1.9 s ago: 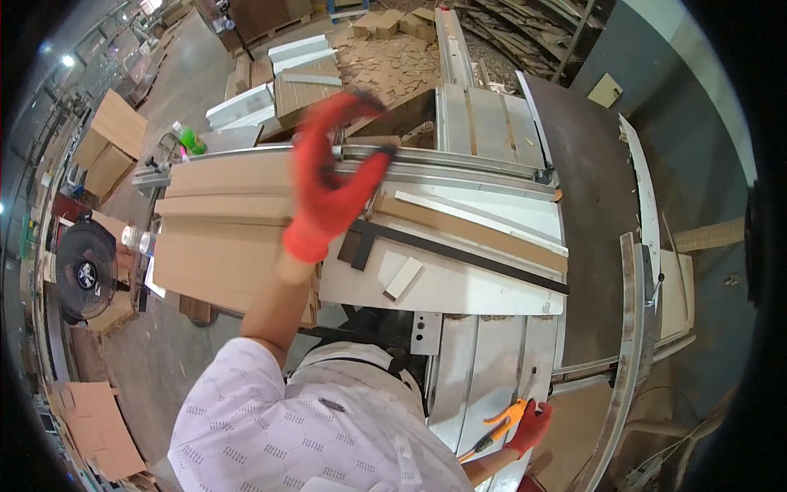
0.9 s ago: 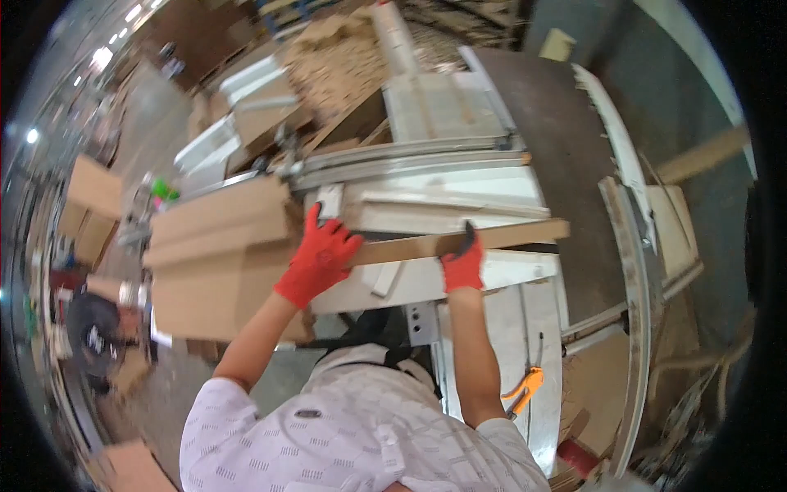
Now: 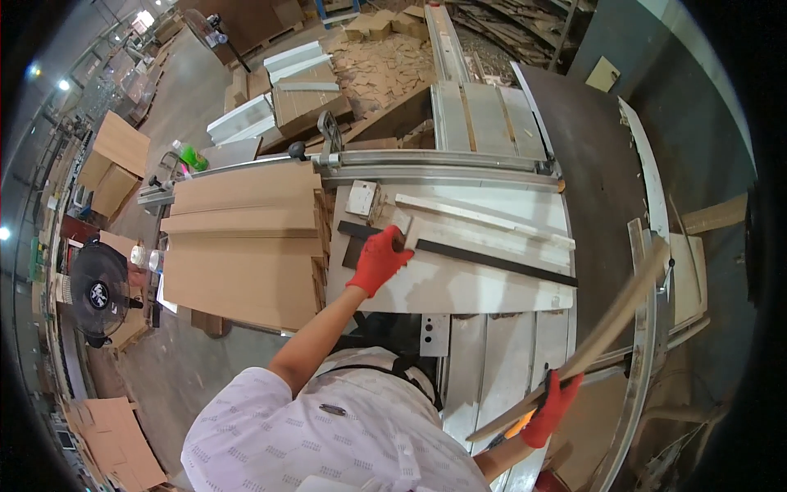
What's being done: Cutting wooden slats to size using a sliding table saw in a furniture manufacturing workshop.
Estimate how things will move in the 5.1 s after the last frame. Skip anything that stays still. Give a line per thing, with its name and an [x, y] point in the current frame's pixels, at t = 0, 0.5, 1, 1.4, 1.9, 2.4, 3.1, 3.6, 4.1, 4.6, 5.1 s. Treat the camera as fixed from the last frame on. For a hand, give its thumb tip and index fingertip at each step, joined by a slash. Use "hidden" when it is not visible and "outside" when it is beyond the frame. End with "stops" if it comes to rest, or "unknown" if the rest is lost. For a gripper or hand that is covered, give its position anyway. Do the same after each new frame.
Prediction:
bundle of brown wooden slats: [588, 349] [500, 294] [497, 299] [498, 265] [484, 238] [488, 235] [491, 237] [481, 240] stops
small white spacer block: [407, 231] [392, 198] [384, 192] [380, 195] [377, 201] stops
left hand: [412, 254]/[401, 247] [396, 200]/[374, 171] [386, 203]/[378, 201] [383, 210]/[375, 207] [452, 232]/[452, 215] [458, 237]/[468, 223] [465, 238]/[480, 225] [476, 245]/[487, 228] [475, 244]/[493, 232] [471, 245]/[486, 231] [462, 240]/[475, 224]
right hand: [557, 373]/[575, 362] [505, 345]/[514, 324] [500, 350]/[511, 329] [515, 290]/[516, 266] [507, 256]/[502, 233] [525, 245]/[538, 238] [577, 257]/[576, 262] [574, 262]/[576, 267] [520, 252]/[525, 223] [496, 251]/[508, 228] [499, 250]/[511, 223]

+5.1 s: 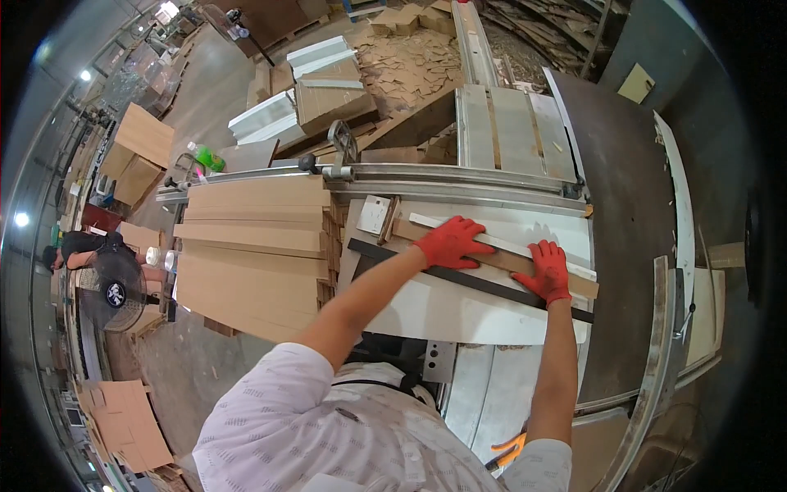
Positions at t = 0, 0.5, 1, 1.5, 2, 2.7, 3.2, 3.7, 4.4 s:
bundle of brown wooden slats: [498, 258] [494, 256] [499, 256] [501, 255] [501, 255] [507, 254] [515, 249] [509, 245] [506, 247]
orange air blow gun: [512, 448] [512, 448] [512, 448] [512, 448] [512, 448] [512, 448] [530, 459] [549, 448] [510, 483]
sliding saw table with white jig: [461, 307] [464, 310] [472, 308] [475, 307] [475, 308] [474, 300] [479, 296] [473, 292] [472, 293]
left hand: [477, 266]/[492, 250] [455, 256]/[464, 224] [452, 256]/[460, 223] [452, 256]/[462, 222] [452, 255]/[463, 222] [459, 251]/[467, 222] [460, 242]/[466, 214] stops
right hand: [515, 277]/[531, 249] [513, 274]/[531, 247] [512, 274]/[530, 247] [512, 273]/[530, 247] [512, 272]/[531, 244] [533, 320]/[555, 317] [517, 445]/[525, 455] [532, 441]/[545, 443] [492, 477]/[502, 481]

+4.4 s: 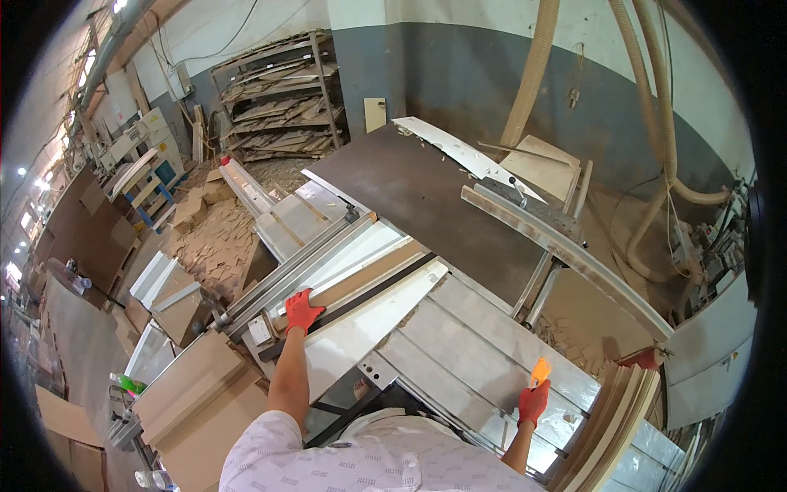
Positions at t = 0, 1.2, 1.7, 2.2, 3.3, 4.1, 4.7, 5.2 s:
bundle of brown wooden slats: [350, 283] [347, 296] [350, 295] [355, 327] [197, 386] [205, 381] [195, 386] [197, 384]
orange air blow gun: [540, 371] [497, 323] [503, 332] stops
sliding saw table with white jig: [362, 327] [354, 342] [359, 334] stops
left hand: [323, 308]/[311, 290] [285, 339]/[280, 307] [285, 348]/[282, 327] [299, 381]/[281, 367] [131, 428]/[134, 431] [131, 424]/[138, 417] [128, 431]/[143, 423] [132, 431]/[143, 424]
right hand: [530, 389]/[541, 382] [493, 323]/[504, 309] [374, 312]/[370, 306] [379, 297]/[375, 308] [245, 315]/[252, 325] [251, 317]/[247, 324] [242, 321]/[237, 322] [244, 321]/[244, 335]

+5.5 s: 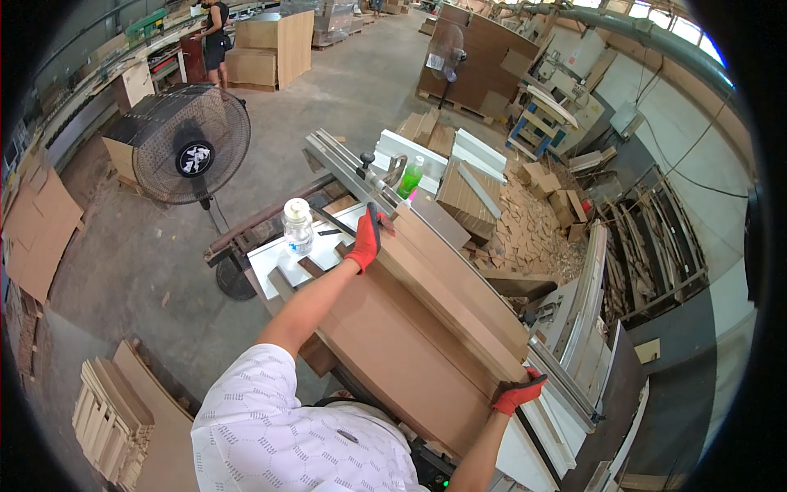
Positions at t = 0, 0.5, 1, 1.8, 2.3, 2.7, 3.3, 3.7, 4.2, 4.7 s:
left hand: [368, 203]/[385, 224] [324, 221]/[339, 221] [424, 415]/[440, 409] outside outside outside outside outside outside outside
right hand: [545, 375]/[529, 371] [546, 412]/[546, 402] [486, 464]/[494, 461] outside outside unknown

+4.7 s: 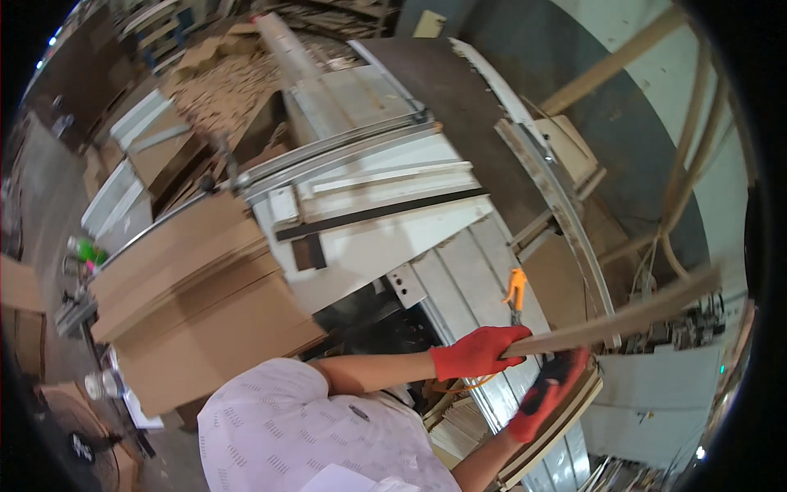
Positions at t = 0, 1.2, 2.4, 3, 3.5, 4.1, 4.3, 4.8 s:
small white spacer block: [301, 202] [301, 194] [348, 254] stops
bundle of brown wooden slats: [603, 328] [477, 144] [393, 192] [396, 185] [386, 192] [389, 190] [392, 187] [395, 184]
sliding saw table with white jig: [381, 246] [381, 246] [381, 246] [381, 246] [381, 246] [381, 246] [381, 246] [396, 239]
left hand: [518, 362]/[528, 338] [311, 199]/[303, 196] [372, 206]/[373, 179] [360, 205]/[371, 185] [370, 201]/[377, 182] [391, 201]/[394, 188] [390, 200]/[393, 187] [349, 207]/[341, 179]
right hand: [553, 379]/[578, 346] [455, 163]/[468, 151] [420, 190]/[415, 194] [425, 184]/[421, 195] [471, 174]/[470, 179] [436, 186]/[436, 160] [420, 194]/[417, 165] [417, 195]/[417, 170]

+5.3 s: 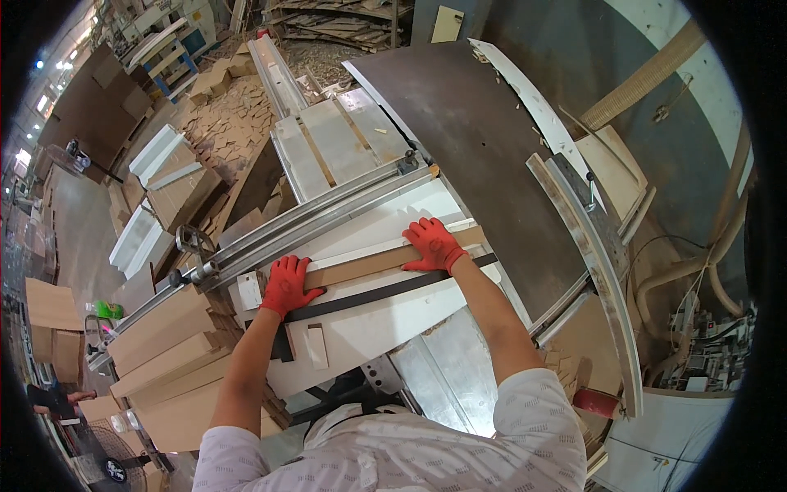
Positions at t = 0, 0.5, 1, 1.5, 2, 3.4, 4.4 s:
bundle of brown wooden slats: [375, 263] [371, 262] [372, 261] [371, 261] [371, 262] [355, 243] [383, 246]
left hand: [321, 291]/[307, 261] [321, 290]/[307, 260] [321, 288]/[308, 259] [322, 288]/[308, 258] [323, 288]/[308, 259] [347, 255]/[330, 232] [343, 252]/[327, 244]
right hand: [407, 268]/[407, 235] [406, 266]/[408, 233] [407, 265]/[409, 233] [407, 265]/[409, 233] [407, 264]/[408, 232] [408, 244]/[421, 225] [378, 306]/[384, 275]

